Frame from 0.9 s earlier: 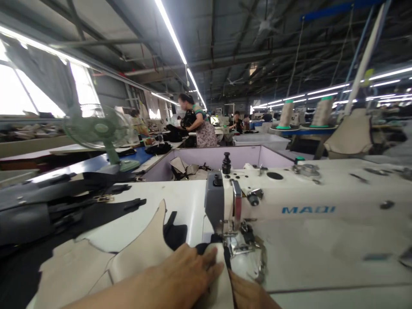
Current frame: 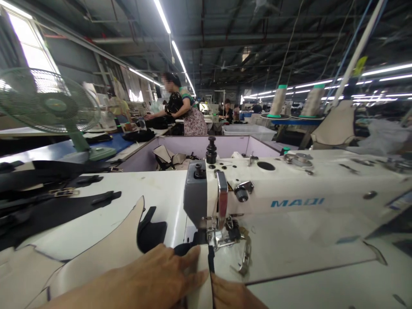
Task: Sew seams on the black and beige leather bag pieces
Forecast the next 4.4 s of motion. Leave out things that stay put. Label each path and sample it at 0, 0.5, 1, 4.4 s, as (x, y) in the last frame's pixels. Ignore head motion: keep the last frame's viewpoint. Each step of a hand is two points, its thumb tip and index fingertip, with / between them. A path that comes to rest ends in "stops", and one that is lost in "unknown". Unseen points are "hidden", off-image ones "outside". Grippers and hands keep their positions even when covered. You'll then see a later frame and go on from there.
left hand: (181, 299)/(210, 280) (188, 298)/(217, 270) (186, 294)/(217, 265) outside
right hand: (201, 303)/(200, 303) (204, 306)/(206, 308) outside/(203, 308) outside

